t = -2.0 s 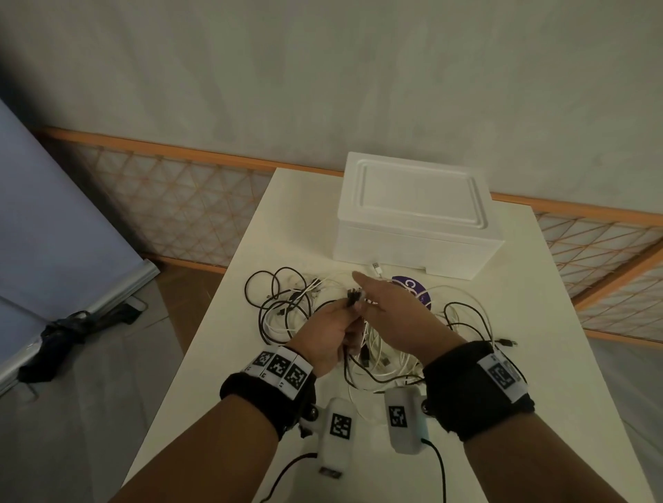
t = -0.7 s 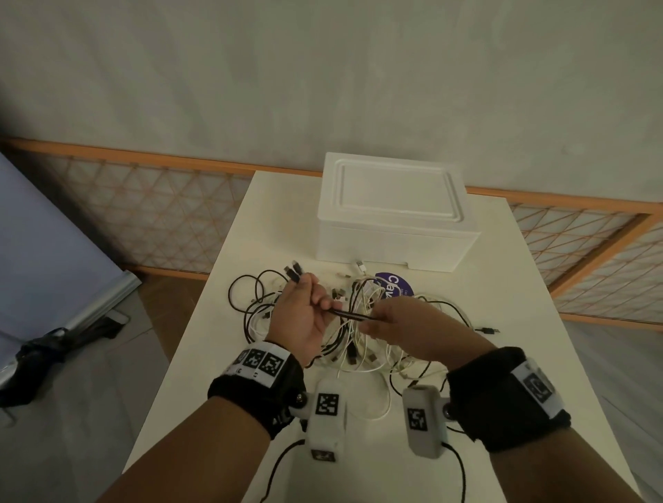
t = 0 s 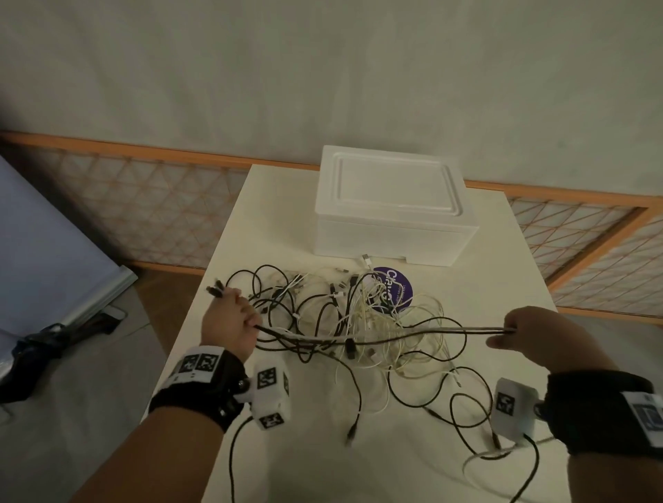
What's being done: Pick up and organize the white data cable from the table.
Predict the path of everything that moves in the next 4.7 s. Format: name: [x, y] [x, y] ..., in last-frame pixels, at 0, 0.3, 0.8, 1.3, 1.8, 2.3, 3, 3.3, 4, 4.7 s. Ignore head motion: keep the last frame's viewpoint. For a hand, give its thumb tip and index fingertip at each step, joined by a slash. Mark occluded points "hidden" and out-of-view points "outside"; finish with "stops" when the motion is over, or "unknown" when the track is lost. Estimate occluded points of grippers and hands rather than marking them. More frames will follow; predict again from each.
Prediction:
bunch of black and white data cables: [311, 338] [304, 340] [309, 333] [316, 321] [319, 302] [316, 307] [282, 327] [282, 325] [258, 320] [274, 302]
left hand: [235, 291]/[240, 294] [281, 296]/[288, 299] [319, 316]/[329, 319] [335, 333]/[337, 330] [333, 313]/[340, 309] [319, 324]/[327, 314] [291, 316]/[296, 312] [290, 334]/[292, 330] [267, 326]/[273, 323] [291, 306]/[291, 304]
right hand: [486, 343]/[513, 342] [438, 319]/[444, 285] [322, 309]/[331, 331] [428, 239]/[414, 235] [355, 289]/[358, 265] [401, 274]/[398, 263] [318, 346]/[320, 344] [315, 330]/[313, 331] [298, 333]/[301, 329] [337, 254]/[331, 258]

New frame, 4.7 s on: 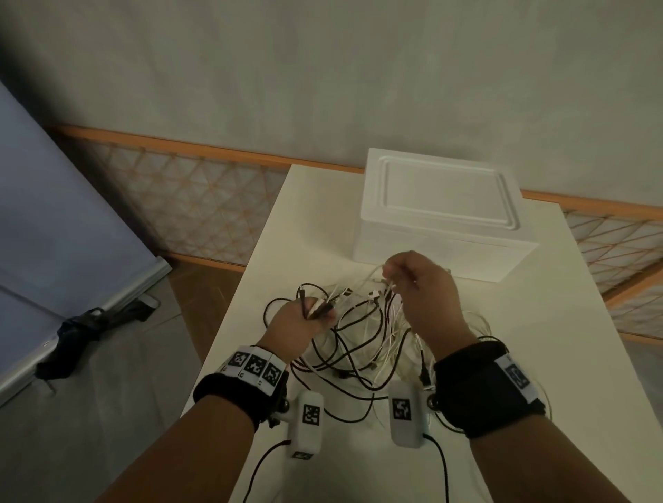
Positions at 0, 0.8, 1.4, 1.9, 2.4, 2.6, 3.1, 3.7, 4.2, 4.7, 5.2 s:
bunch of black and white data cables: [316, 311] [335, 300] [305, 288] [344, 356] [312, 310] [311, 299] [319, 300] [346, 296] [352, 291] [345, 301] [240, 297]
white data cable: [371, 275] [360, 298] [391, 300] [387, 315] [337, 307] [341, 326] [339, 332] [363, 271] [361, 269] [347, 274] [343, 348]
left hand: [334, 317]/[334, 314] [357, 306]/[340, 317] [323, 283]/[325, 273] [358, 370]/[347, 380] [311, 271]/[334, 279] [311, 267]/[323, 270] [330, 263]/[337, 271] [358, 276]/[367, 280] [355, 291]/[368, 278] [344, 287]/[363, 284] [253, 277]/[253, 284]
right hand: [390, 268]/[384, 272] [360, 297]/[356, 285] [396, 288]/[395, 297] [397, 312]/[387, 303] [357, 339]/[356, 347] [371, 369]/[373, 373] [383, 347]/[380, 354] [352, 293]/[337, 287] [366, 287]/[355, 294] [350, 295]/[343, 296] [404, 334]/[417, 348]

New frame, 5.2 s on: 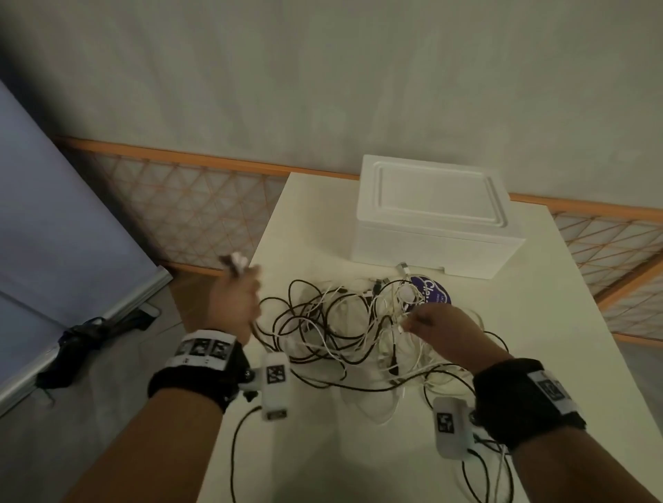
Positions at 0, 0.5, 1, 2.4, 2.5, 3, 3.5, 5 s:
bunch of black and white data cables: [245, 290] [287, 283] [336, 314] [322, 293] [321, 294] [317, 286] [329, 291] [310, 361]
white data cable: [342, 337] [352, 306] [403, 269] [374, 306] [370, 311] [383, 310] [364, 298] hidden
left hand: [256, 273]/[257, 278] [307, 283]/[295, 292] [354, 317]/[352, 330] [335, 291]/[336, 295] [333, 295]/[336, 300] [332, 275]/[337, 276] [348, 280]/[353, 285] [212, 323]/[217, 324]
right hand: [400, 323]/[412, 335] [395, 327]/[399, 338] [429, 259]/[419, 264] [346, 307]/[342, 301] [338, 314]/[337, 310] [335, 298]/[337, 301] [365, 288]/[355, 268] [479, 319]/[514, 350]

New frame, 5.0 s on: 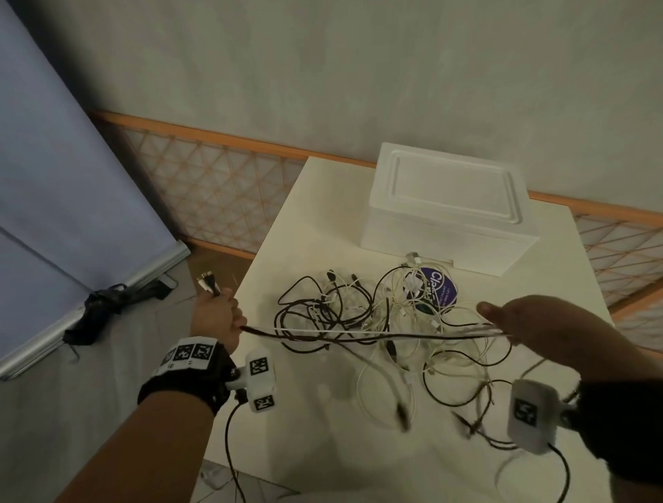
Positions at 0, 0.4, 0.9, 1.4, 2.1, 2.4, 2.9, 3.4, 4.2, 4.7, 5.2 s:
bunch of black and white data cables: [311, 335] [331, 304] [296, 224] [346, 221] [352, 191] [381, 173] [427, 264] [455, 257] [363, 270] [365, 369] [322, 348]
black data cable: hidden hidden hidden hidden hidden hidden hidden hidden hidden [372, 318] [349, 316]
left hand: [223, 293]/[228, 294] [347, 291]/[346, 296] [313, 231]/[309, 239] [367, 241]/[367, 249] [391, 185]/[392, 197] [412, 163]/[417, 180] [460, 266]/[451, 261] [466, 254]/[461, 273] [273, 207]/[276, 224] [332, 316]/[330, 327] [330, 320]/[334, 323]
right hand: [476, 308]/[510, 342] [380, 330]/[382, 332] [427, 341]/[447, 347] [405, 303]/[414, 323] [421, 295]/[430, 314] [430, 315]/[441, 267] [507, 295]/[543, 270] [432, 306]/[435, 260] [486, 278]/[516, 295] [521, 394]/[516, 350] [354, 327]/[358, 330]

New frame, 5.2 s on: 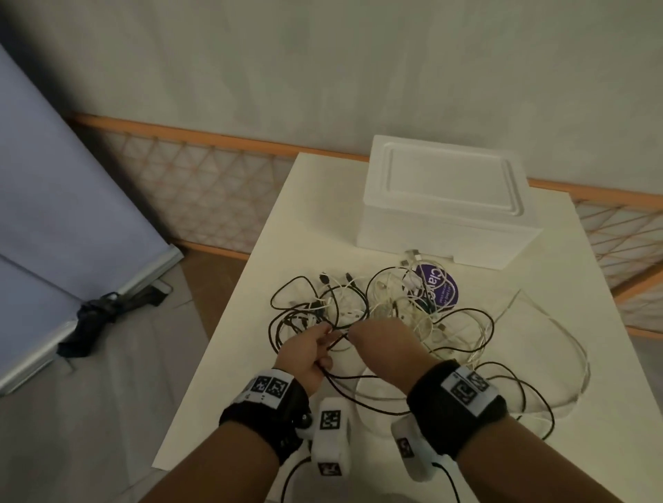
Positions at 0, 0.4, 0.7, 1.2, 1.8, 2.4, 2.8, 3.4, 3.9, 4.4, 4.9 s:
bunch of black and white data cables: [321, 358] [318, 333] [316, 319] [318, 309] [307, 293] [330, 303] [336, 320] [321, 306] [347, 296] [316, 291] [349, 303]
black data cable: [347, 324] [398, 293] [386, 307] [333, 270] [328, 279] [360, 267] [384, 248] [369, 303] [337, 268] [369, 288] [386, 285]
left hand: [327, 328]/[333, 330] [317, 293]/[320, 298] [309, 271]/[319, 275] [308, 268]/[323, 287] [332, 285]/[330, 288] [343, 266]/[349, 281] [357, 295]/[354, 303] [323, 260]/[323, 266] [365, 261]/[373, 269] [302, 259]/[310, 266] [348, 263]/[364, 272]
right hand: [354, 335]/[357, 337] [437, 284]/[442, 289] [441, 326]/[445, 330] [363, 274]/[328, 235] [330, 280]/[324, 267] [373, 263]/[369, 263] [420, 235]/[419, 248] [421, 305]/[443, 319] [368, 299]/[363, 262] [428, 297]/[451, 317] [416, 289]/[410, 264]

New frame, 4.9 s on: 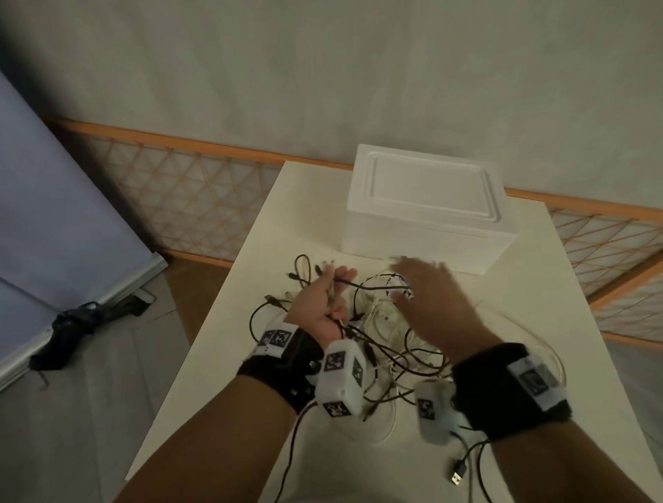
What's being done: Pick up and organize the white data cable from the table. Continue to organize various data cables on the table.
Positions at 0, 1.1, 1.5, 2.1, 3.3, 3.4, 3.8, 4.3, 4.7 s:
bunch of black and white data cables: [331, 306] [332, 300] [311, 301] [313, 303] [245, 281] [252, 254] [276, 262] [373, 274] [266, 255]
black data cable: [368, 287] [348, 302] [357, 320] [345, 281] [346, 290] [348, 310] [361, 269] [380, 303] [357, 269]
left hand: [331, 266]/[346, 275] [334, 279]/[351, 287] [314, 283]/[323, 293] [324, 278]/[323, 298] [241, 237]/[234, 251] [280, 240]/[273, 248] [296, 252]/[295, 262] [387, 270]/[383, 287] [278, 242]/[273, 261]
right hand: [397, 292]/[392, 267] [354, 307]/[356, 305] [392, 337]/[402, 347] [362, 283]/[357, 295] [439, 290]/[438, 297] [424, 288]/[424, 293] [433, 285]/[426, 287] [383, 283]/[384, 289] [433, 271]/[427, 276]

